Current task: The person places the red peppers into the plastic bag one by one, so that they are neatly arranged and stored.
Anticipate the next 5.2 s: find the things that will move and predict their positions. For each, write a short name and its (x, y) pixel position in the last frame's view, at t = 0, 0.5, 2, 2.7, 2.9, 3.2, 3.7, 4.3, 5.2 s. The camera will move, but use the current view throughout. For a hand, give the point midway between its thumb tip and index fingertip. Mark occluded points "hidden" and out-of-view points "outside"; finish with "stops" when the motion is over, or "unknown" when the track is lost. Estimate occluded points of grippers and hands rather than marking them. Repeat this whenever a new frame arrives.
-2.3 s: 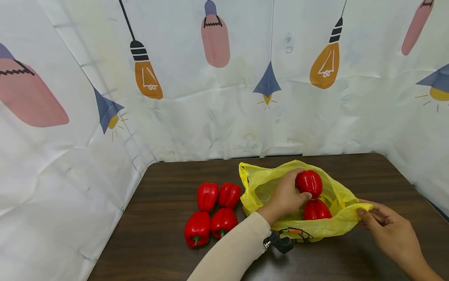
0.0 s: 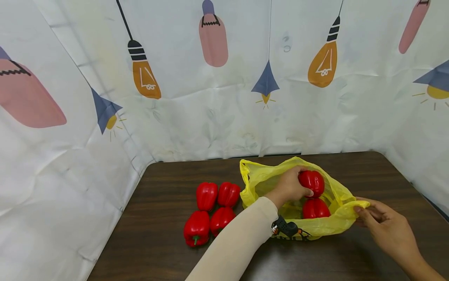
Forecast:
left hand: (306, 182) (304, 185) (302, 186) (300, 183) (299, 183) (286, 186) (256, 189) (221, 193) (192, 209)

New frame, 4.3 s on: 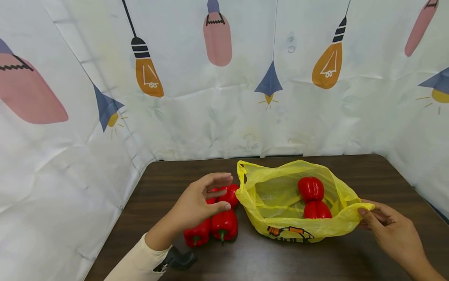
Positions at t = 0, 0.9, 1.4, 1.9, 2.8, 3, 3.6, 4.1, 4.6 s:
red bell pepper: (197, 233) (197, 233) (197, 233) (199, 230) (197, 226) (199, 221) (215, 209) (230, 205) (247, 201)
left hand: (224, 193) (193, 209) (187, 219) (186, 225) (183, 224) (185, 219) (200, 209) (215, 206) (233, 201)

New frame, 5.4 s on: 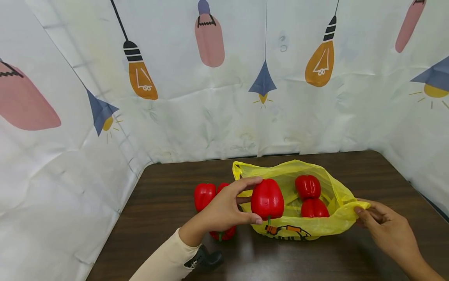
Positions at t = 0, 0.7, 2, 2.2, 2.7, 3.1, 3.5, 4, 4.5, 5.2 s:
red bell pepper: (267, 199) (286, 195) (292, 206) (291, 207) (289, 210) stops
left hand: (256, 201) (278, 197) (287, 205) (287, 208) (289, 206) (287, 203) (271, 197) (235, 188) (215, 186) (197, 192)

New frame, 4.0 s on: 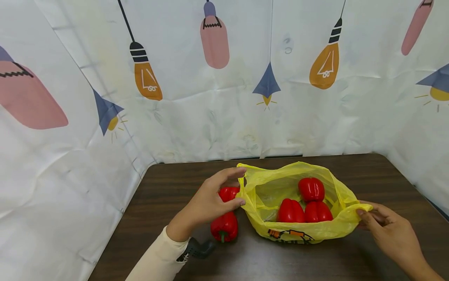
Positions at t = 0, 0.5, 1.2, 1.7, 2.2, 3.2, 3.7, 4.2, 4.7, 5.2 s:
red bell pepper: (209, 197) (209, 197) (209, 197) (209, 197) (208, 198) (208, 187) (222, 180) (241, 181) (266, 187) (285, 187)
left hand: (239, 188) (219, 187) (200, 192) (197, 197) (197, 200) (195, 190) (208, 184) (227, 183) (253, 188) (276, 190)

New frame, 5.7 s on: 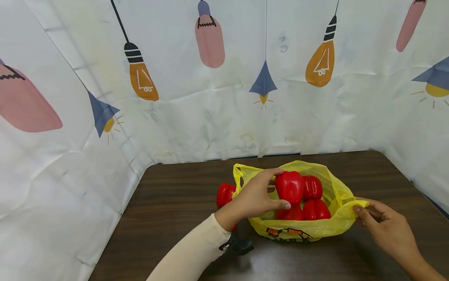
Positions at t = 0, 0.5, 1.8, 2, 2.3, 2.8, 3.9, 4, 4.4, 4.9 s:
left hand: (281, 190) (284, 185) (284, 181) (284, 181) (285, 179) (276, 171) (214, 188) (213, 191) (213, 206) (211, 219)

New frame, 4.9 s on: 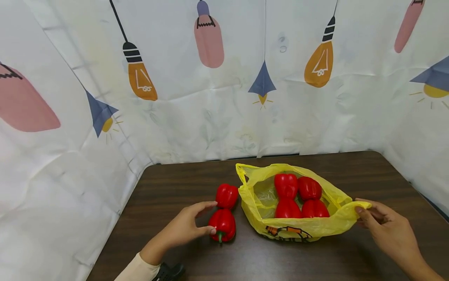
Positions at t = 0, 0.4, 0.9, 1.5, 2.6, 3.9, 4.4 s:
red bell pepper: (222, 226) (222, 226) (220, 225) (223, 228) (240, 218) (271, 194) (270, 197)
left hand: (210, 219) (210, 223) (210, 227) (213, 230) (233, 220) (264, 198) (263, 200)

